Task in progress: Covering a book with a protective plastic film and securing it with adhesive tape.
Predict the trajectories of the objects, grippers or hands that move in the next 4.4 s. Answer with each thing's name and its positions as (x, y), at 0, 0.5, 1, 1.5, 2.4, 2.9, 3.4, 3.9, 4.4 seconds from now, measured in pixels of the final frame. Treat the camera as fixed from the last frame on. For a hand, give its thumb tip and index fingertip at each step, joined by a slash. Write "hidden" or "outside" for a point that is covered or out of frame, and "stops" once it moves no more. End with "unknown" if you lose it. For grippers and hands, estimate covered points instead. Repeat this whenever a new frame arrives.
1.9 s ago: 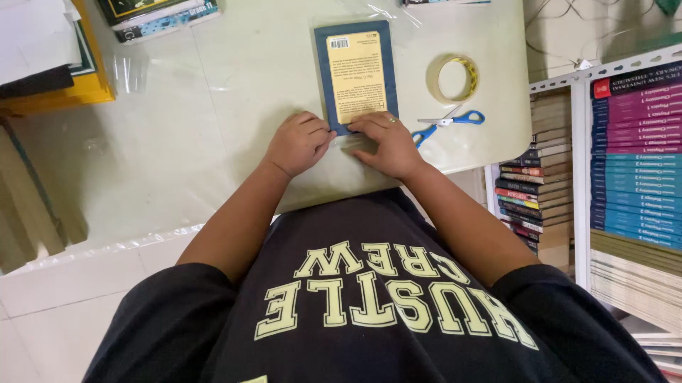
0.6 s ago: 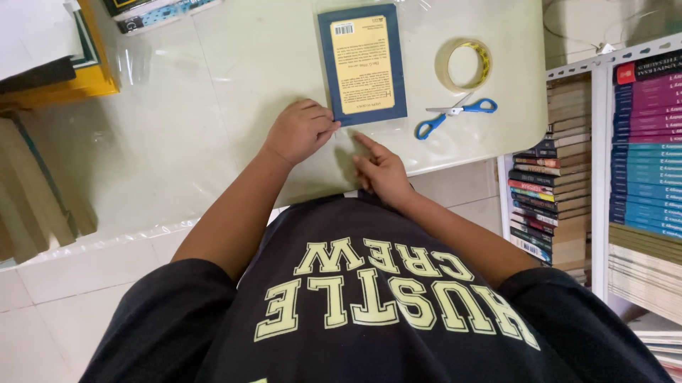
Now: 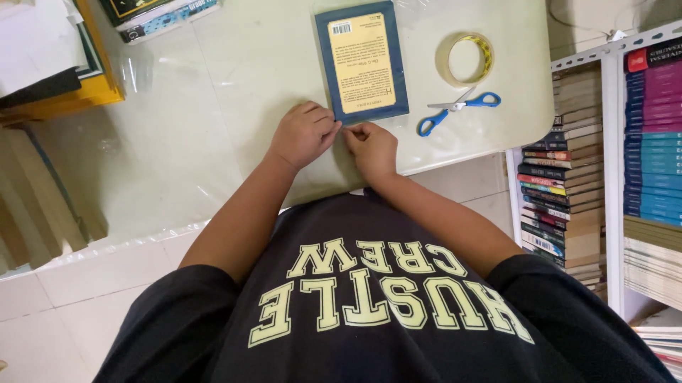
right hand: (345, 131)/(349, 131) (348, 132)/(353, 131) (345, 136)/(346, 126) (346, 132)/(343, 125) (349, 140)/(344, 135) (350, 148)/(343, 135) (343, 131)/(348, 128) (373, 128)/(378, 127) (346, 130)/(345, 120)

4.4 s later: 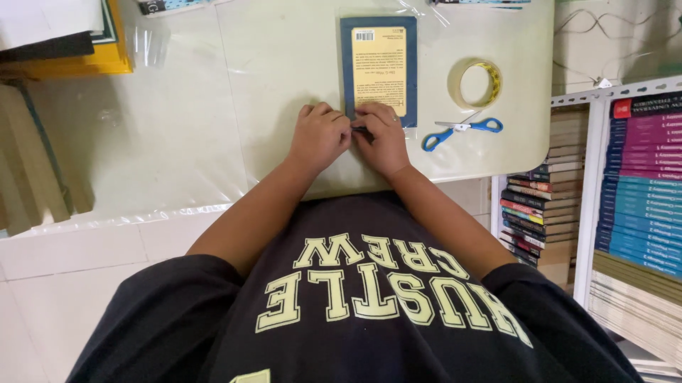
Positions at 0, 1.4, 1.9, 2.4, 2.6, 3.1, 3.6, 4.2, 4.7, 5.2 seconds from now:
left hand: (343, 133)/(342, 134) (349, 134)/(351, 129) (352, 133)/(353, 130) (352, 131)/(352, 128) (352, 133)/(354, 128) (349, 134)/(355, 128) (347, 133)/(352, 129) stops
right hand: (356, 133)/(356, 122) (363, 151)/(365, 128) (371, 161)/(371, 147) (351, 143)/(358, 140) (354, 145)/(357, 141) (356, 143)/(360, 146) (357, 138)/(363, 144) (362, 138)/(368, 138) stops

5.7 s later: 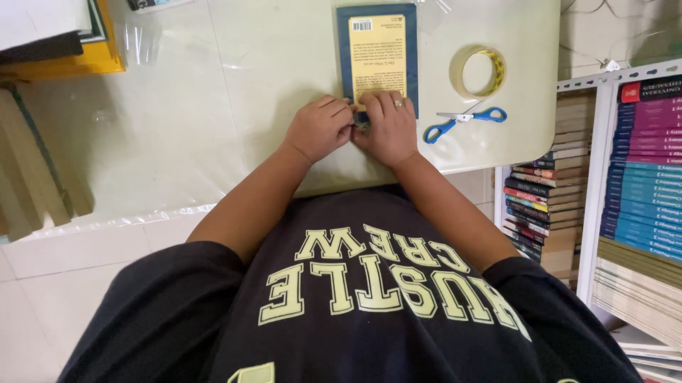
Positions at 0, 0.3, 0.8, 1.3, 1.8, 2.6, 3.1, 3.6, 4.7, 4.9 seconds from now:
blue and yellow book in clear plastic film: (377, 63) (377, 63) (377, 63) (389, 49) (381, 41) (367, 92) (357, 96) (363, 97) (385, 96) (392, 100)
left hand: (347, 125)/(349, 119) (346, 123)/(350, 115) (346, 123)/(350, 113) (355, 107)/(360, 98) (363, 73)/(345, 58) (333, 63)/(326, 37) (323, 63)/(318, 40) (330, 68)/(327, 45) (375, 64)/(372, 58) (383, 67)/(382, 55)
right hand: (357, 126)/(362, 101) (372, 125)/(371, 94) (398, 123)/(395, 102) (420, 96)/(419, 79) (407, 68)/(435, 9) (393, 121)/(414, 54) (382, 124)/(405, 56) (362, 41)/(358, 12) (379, 46)/(384, 35) (387, 53)/(390, 43)

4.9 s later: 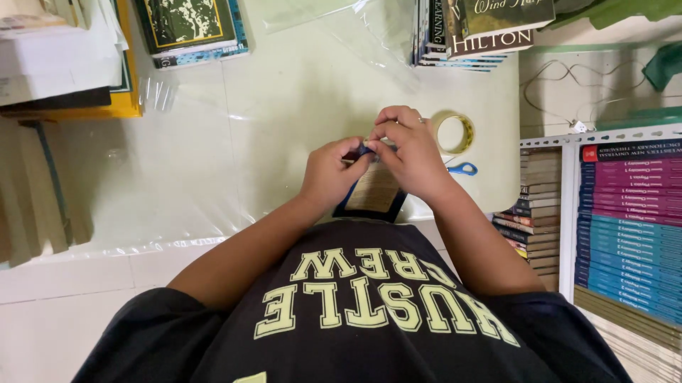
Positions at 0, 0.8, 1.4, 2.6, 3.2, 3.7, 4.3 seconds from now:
blue and yellow book in clear plastic film: (376, 185) (351, 166) (348, 165) (362, 180) (373, 188) (387, 191) (387, 198)
left hand: (369, 156)/(368, 147) (314, 137)/(319, 132) (335, 128)/(333, 125) (375, 168)/(370, 154) (374, 169)/(367, 148) (385, 181)/(381, 159) (382, 183)/(380, 165)
right hand: (372, 147)/(374, 140) (389, 148)/(379, 143) (380, 153)/(377, 136) (376, 159)/(389, 140) (381, 174)/(379, 160) (392, 183)/(400, 173) (399, 179)/(393, 172)

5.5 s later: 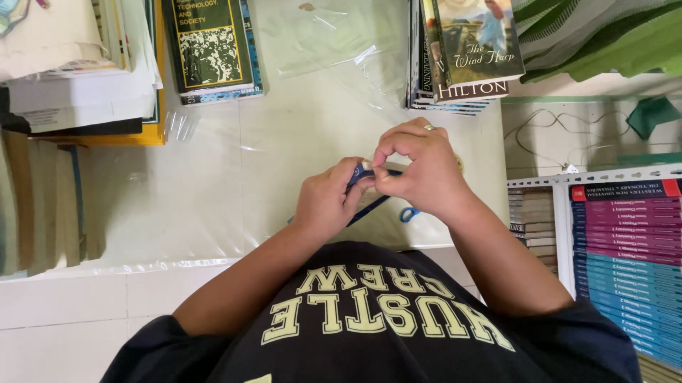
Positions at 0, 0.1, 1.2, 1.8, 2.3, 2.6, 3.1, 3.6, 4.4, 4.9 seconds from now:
blue and yellow book in clear plastic film: (363, 194) (365, 196) (370, 204) (366, 196) (366, 196) (354, 193) (311, 202) (298, 194) (284, 186) (286, 180)
blue-handled scissors: (412, 212) (412, 212) (412, 212) (412, 212) (412, 212) (412, 212) (412, 212) (412, 212) (412, 212) (371, 194)
left hand: (370, 180)/(365, 164) (373, 181)/(364, 164) (378, 189)/(367, 169) (374, 186)/(364, 171) (377, 184)/(367, 169) (362, 178)/(350, 158) (341, 199)/(343, 190) (326, 206)/(338, 194) (335, 202)/(335, 183) (340, 218)/(349, 191)
right hand: (377, 176)/(382, 165) (389, 171)/(391, 161) (380, 171)/(376, 164) (378, 173)/(377, 162) (380, 165)/(383, 155) (425, 130)/(427, 123) (364, 193)/(364, 163) (348, 206)/(349, 193) (403, 222)/(435, 205) (366, 221)/(391, 185)

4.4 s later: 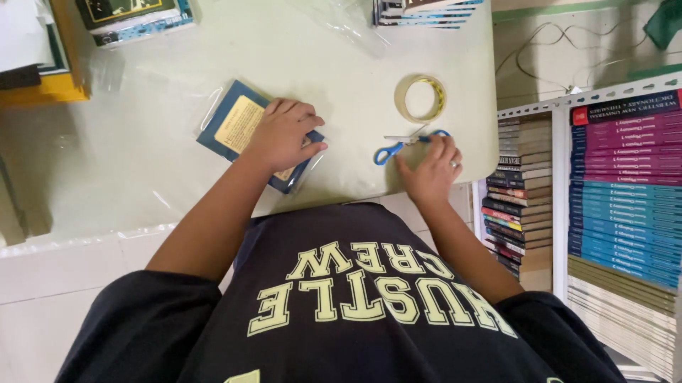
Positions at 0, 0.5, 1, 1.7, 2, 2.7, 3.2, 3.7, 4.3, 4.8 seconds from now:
blue and yellow book in clear plastic film: (261, 136) (263, 129) (265, 116) (267, 126) (266, 127) (261, 129) (259, 125) stops
blue-handled scissors: (410, 140) (364, 145) (371, 140) (376, 156) (369, 167) (335, 166) stops
left hand: (323, 147)/(320, 125) (331, 164)/(337, 132) (326, 155)/(320, 135) (322, 153)/(321, 138) (323, 149)/(319, 144) (321, 161)/(317, 142) (313, 149)/(314, 114) stops
right hand: (400, 160)/(434, 136) (360, 164)/(384, 120) (380, 171)/(388, 101) (398, 168)/(397, 159) (371, 181)/(372, 195) (338, 173)/(335, 193) (334, 170)/(333, 189) (333, 171)/(335, 188) (333, 170)/(338, 186) (335, 171)/(340, 187)

